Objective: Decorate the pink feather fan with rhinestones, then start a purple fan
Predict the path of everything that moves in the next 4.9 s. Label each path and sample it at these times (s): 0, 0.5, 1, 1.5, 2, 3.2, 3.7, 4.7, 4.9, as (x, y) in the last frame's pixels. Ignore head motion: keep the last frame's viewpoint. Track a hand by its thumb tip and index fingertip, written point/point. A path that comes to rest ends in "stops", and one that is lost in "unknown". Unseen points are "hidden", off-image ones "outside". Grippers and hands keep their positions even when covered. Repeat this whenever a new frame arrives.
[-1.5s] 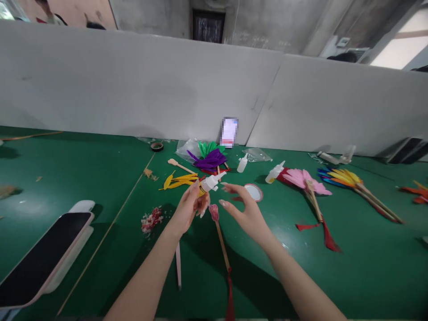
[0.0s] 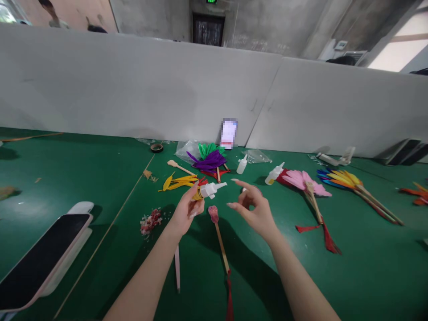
white glue bottle with yellow label: (208, 190) (204, 187) (206, 188) (211, 194) (212, 192) (216, 199) (214, 196) (202, 189) (204, 189)
left hand: (198, 185)/(202, 197) (195, 182)/(200, 195) (197, 183)/(201, 198) (202, 187)/(207, 193) (204, 189)/(205, 194) (212, 192)/(208, 200) (207, 191)/(206, 197) (195, 183)/(198, 192) (195, 182)/(198, 192)
right hand: (232, 203)/(236, 181) (298, 182)/(297, 186) (271, 182)/(271, 177) (232, 200)/(230, 190) (270, 182)/(263, 178) (299, 180)/(288, 184) (235, 196)/(234, 192) (253, 187)/(250, 189) (258, 185)/(255, 185)

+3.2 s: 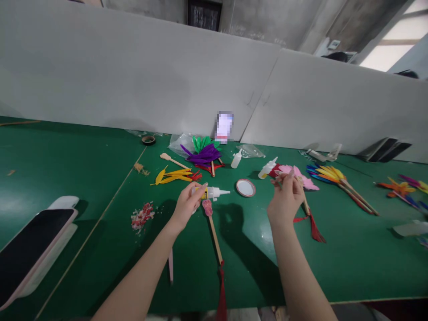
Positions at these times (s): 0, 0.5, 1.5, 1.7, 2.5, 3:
white glue bottle with yellow label: (210, 193) (209, 190) (196, 183) (198, 182) (193, 178) (218, 187)
left hand: (206, 185)/(202, 194) (202, 184)/(200, 191) (189, 177)/(192, 185) (189, 176)/(192, 186) (206, 185)/(203, 179) (229, 197)/(226, 189)
right hand: (293, 174)/(282, 178) (229, 190)/(228, 186) (247, 181)/(245, 183) (252, 179)/(249, 178) (242, 183)/(236, 188) (258, 174)/(251, 176)

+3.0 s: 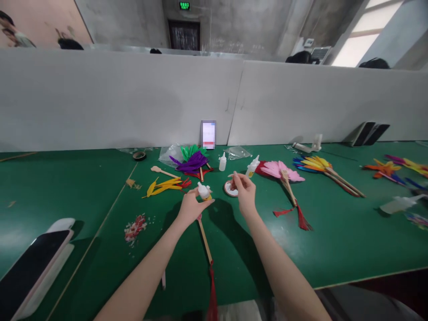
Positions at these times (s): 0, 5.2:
bunch of purple feathers: (193, 163) (184, 143)
bunch of green feathers: (191, 152) (182, 158)
right hand: (236, 175)/(231, 178) (181, 150)/(177, 142)

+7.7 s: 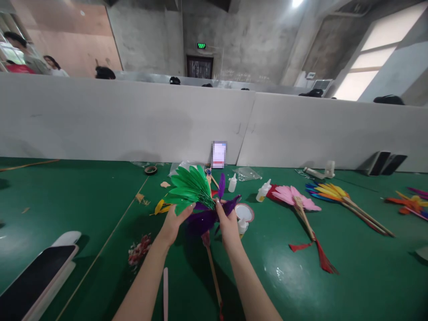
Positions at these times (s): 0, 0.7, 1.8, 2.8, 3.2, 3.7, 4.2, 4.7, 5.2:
bunch of purple feathers: (207, 217) (208, 219) (210, 212) (202, 218) (201, 217) (202, 226) (199, 229) (208, 232) (216, 235)
bunch of green feathers: (191, 188) (183, 199) (195, 170) (196, 176) stops
left hand: (193, 206)/(190, 197) (204, 206)/(202, 200) (189, 175)/(181, 179) (188, 199)/(188, 198) (188, 197)/(189, 191) (195, 202)/(198, 203) unknown
right hand: (217, 201)/(214, 201) (213, 203)/(210, 203) (220, 198)/(216, 201) (211, 202)/(207, 201) (211, 202)/(206, 202) (205, 206)/(199, 203) (206, 205)/(198, 204) (211, 202)/(205, 225) (225, 198)/(208, 201)

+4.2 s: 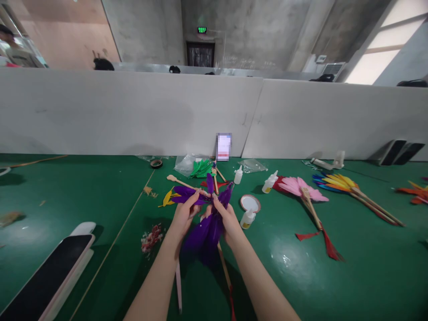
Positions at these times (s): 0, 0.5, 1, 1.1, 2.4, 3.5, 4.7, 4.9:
white glue bottle with yellow label: (248, 218) (248, 218) (248, 218) (248, 218) (248, 218) (248, 220) (270, 221) (270, 221)
bunch of purple feathers: (208, 219) (217, 222) (224, 225) (226, 225) (213, 207) (195, 188) (208, 187) (211, 192)
right hand: (214, 196)/(206, 196) (219, 193)/(214, 216) (233, 189)/(216, 193) (232, 190)/(217, 193) (216, 211)/(215, 186) (241, 217)/(258, 199) (212, 190)/(215, 181) (223, 188)/(223, 183)

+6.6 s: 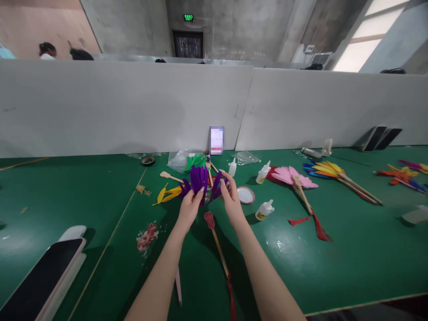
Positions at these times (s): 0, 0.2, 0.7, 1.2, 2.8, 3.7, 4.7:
bunch of purple feathers: (203, 182) (204, 182) (201, 185) (205, 184) (201, 186) (210, 191) (211, 192)
left hand: (205, 190)/(206, 186) (205, 190)/(205, 186) (209, 193)/(208, 193) (209, 193)/(207, 193) (207, 195)/(202, 194) (213, 201)/(211, 201) (215, 201)/(212, 202)
right hand: (222, 183)/(221, 173) (222, 184)/(221, 172) (222, 182)/(226, 174) (209, 191)/(215, 201) unknown

